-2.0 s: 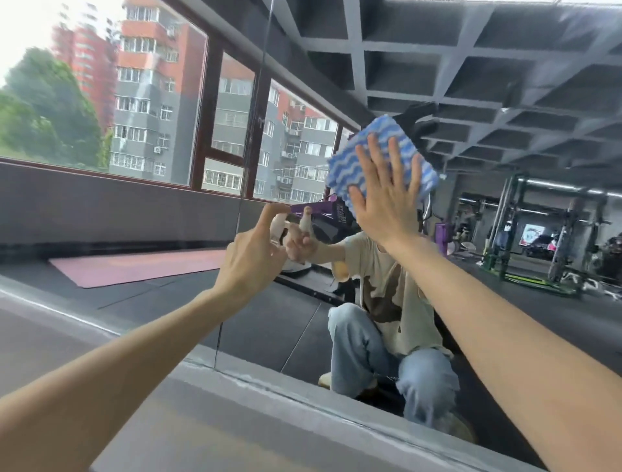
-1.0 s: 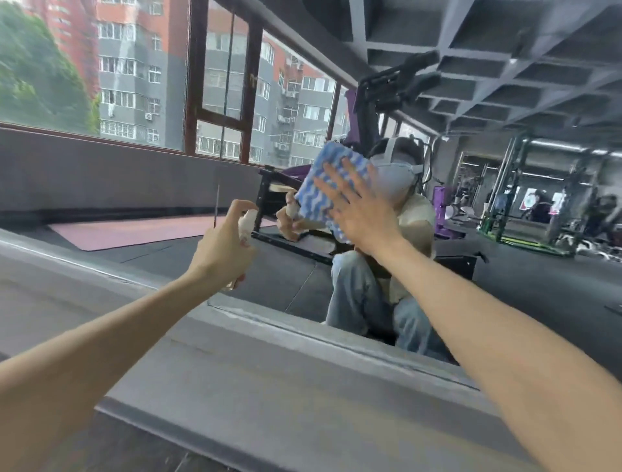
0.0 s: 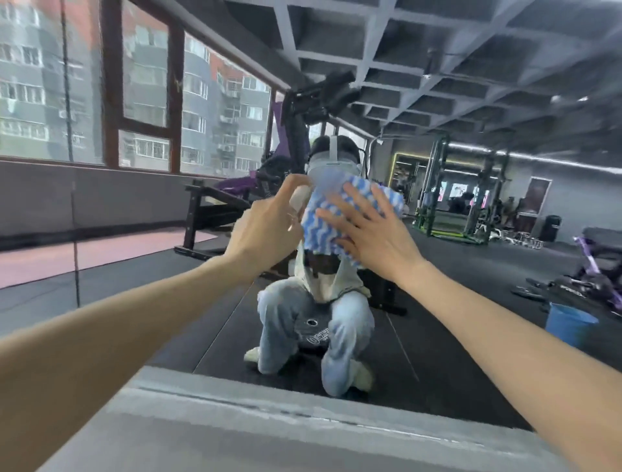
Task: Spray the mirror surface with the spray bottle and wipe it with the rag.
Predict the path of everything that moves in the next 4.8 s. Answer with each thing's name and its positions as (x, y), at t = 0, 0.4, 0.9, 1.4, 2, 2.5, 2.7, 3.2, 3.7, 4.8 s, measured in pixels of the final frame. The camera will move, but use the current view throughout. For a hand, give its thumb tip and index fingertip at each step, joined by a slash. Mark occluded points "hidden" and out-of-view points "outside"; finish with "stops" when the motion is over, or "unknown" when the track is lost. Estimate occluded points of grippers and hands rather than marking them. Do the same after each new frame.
blue and white wavy-striped rag: (350, 216) outside outside outside outside outside outside outside outside outside
small clear spray bottle with white nozzle: (292, 216) outside outside outside outside outside outside outside outside outside
left hand: (302, 213)/(310, 182) outside outside outside outside outside outside outside outside outside
right hand: (337, 232)/(323, 201) outside outside outside outside outside outside outside outside outside

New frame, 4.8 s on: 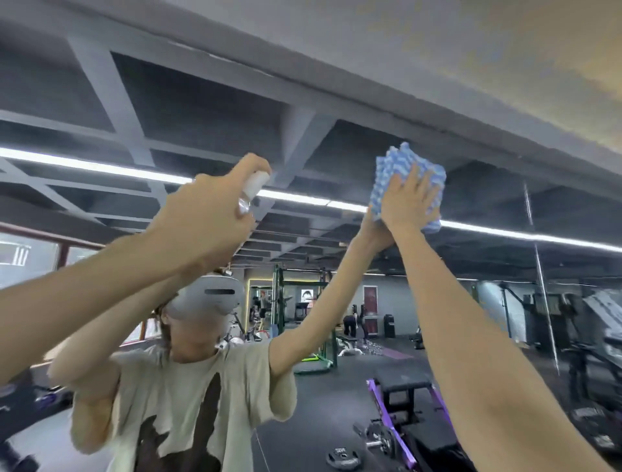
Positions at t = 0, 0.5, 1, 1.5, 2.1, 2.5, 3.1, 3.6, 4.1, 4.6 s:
blue and white wavy-striped rag: (408, 188) (182, 180) outside outside hidden hidden outside outside outside hidden
small clear spray bottle with white nozzle: (244, 204) outside outside hidden hidden hidden outside outside outside hidden
left hand: (252, 200)/(263, 169) (4, 193)/(1, 136) outside unknown
right hand: (398, 177)/(418, 166) (147, 181)/(172, 141) outside outside unknown

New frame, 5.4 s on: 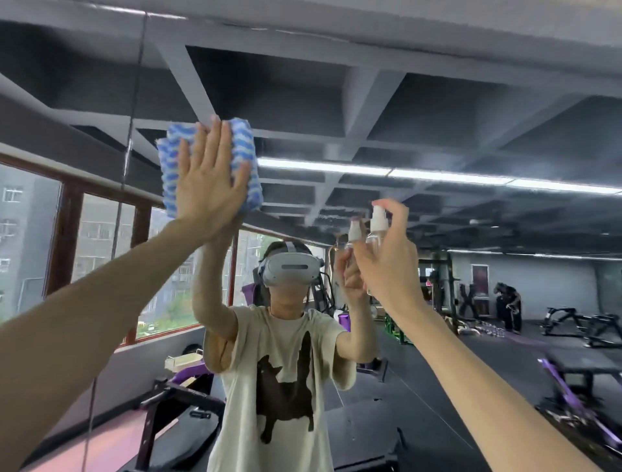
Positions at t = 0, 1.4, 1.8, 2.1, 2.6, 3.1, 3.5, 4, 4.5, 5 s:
blue and white wavy-striped rag: (210, 168) (395, 137) (458, 127) (584, 243) (594, 246) (600, 154) (569, 145) (503, 134) (582, 253) (611, 228)
small clear spray bottle with white nozzle: (376, 248) (569, 258) outside outside outside outside outside (606, 198) outside outside
left hand: (247, 159)/(225, 121) (439, 145)/(426, 104) (496, 127)/(480, 90) outside outside outside (611, 150)/(608, 115) (539, 139)/(529, 107) (615, 287)/outside outside
right hand: (353, 238)/(369, 203) (546, 254)/(569, 213) outside outside outside outside outside (586, 194)/(611, 160) outside outside

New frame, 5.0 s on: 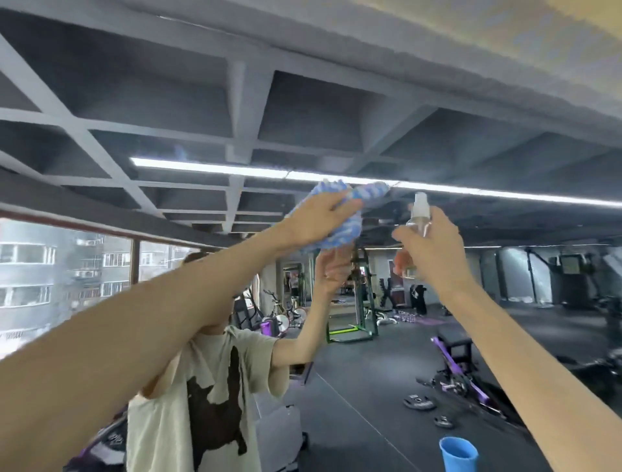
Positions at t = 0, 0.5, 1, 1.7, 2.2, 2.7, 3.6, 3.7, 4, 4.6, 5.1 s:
blue and white wavy-striped rag: (335, 214) (307, 247) (302, 203) (259, 157) (227, 124) (43, 64) outside (4, 220) (78, 225) (268, 243) (326, 248)
small clear spray bottle with white nozzle: (417, 236) (370, 253) (389, 244) (442, 262) (373, 235) (286, 213) (39, 236) (45, 244) (137, 239) (302, 267) (387, 285)
left hand: (363, 202)/(364, 218) (280, 197)/(287, 182) (327, 237)/(329, 210) unknown
right hand: (397, 228)/(407, 210) (336, 232)/(354, 233) (372, 232)/(396, 217) (431, 243)/(453, 232) (359, 218)/(381, 198) (269, 194)/(290, 162) (23, 229)/(37, 170) (34, 239)/(40, 179) (130, 239)/(129, 179) (291, 260)/(298, 213) (369, 279)/(384, 234)

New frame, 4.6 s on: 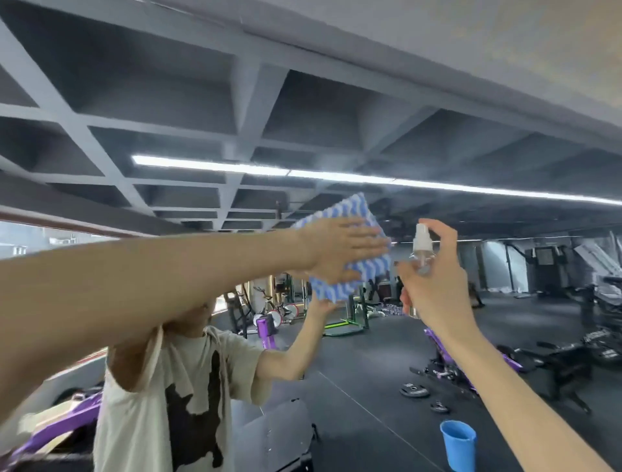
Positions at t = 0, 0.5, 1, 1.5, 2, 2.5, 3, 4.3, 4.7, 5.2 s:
blue and white wavy-striped rag: (342, 245) (402, 250) (396, 247) (215, 239) outside outside outside (204, 131) (106, 139) outside
small clear spray bottle with white nozzle: (420, 270) (485, 283) (471, 283) (344, 234) (83, 270) (8, 196) (131, 178) (13, 57) outside outside
left hand: (357, 251)/(358, 232) (432, 261)/(446, 234) (425, 267)/(437, 232) (247, 266)/(262, 218) outside outside outside (9, 5)/(35, 35) outside outside
right hand: (405, 263)/(415, 222) (464, 278)/(482, 239) (456, 279)/(470, 241) (324, 232)/(346, 189) (47, 256)/(70, 196) outside (111, 172)/(122, 112) (184, 112)/(201, 86) (52, 142)/(75, 103) outside

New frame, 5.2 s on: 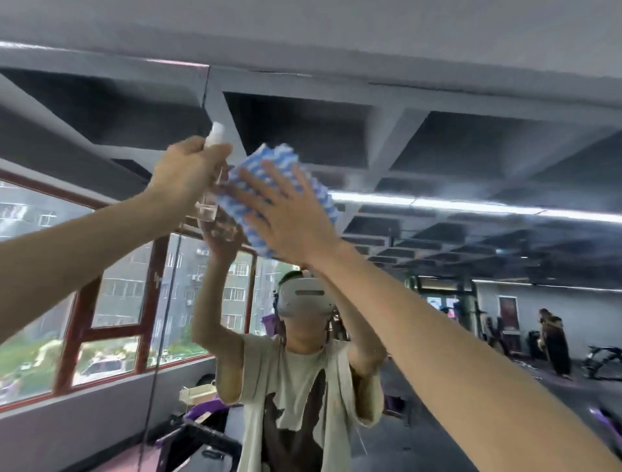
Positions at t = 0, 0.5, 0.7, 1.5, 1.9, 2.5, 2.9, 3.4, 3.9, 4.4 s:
blue and white wavy-striped rag: (275, 200) (238, 261) (245, 212) (176, 223) (180, 223) (27, 177) (21, 156) outside (20, 149) outside
small clear spray bottle with white nozzle: (210, 173) (89, 224) (62, 246) outside outside outside outside outside outside outside
left hand: (231, 146)/(227, 162) (116, 198)/(110, 201) (102, 251)/(98, 193) outside outside outside outside outside outside outside
right hand: (246, 212)/(237, 183) (197, 282)/(192, 243) (201, 207)/(218, 174) (134, 212)/(177, 178) (135, 213)/(178, 182) outside outside outside outside outside

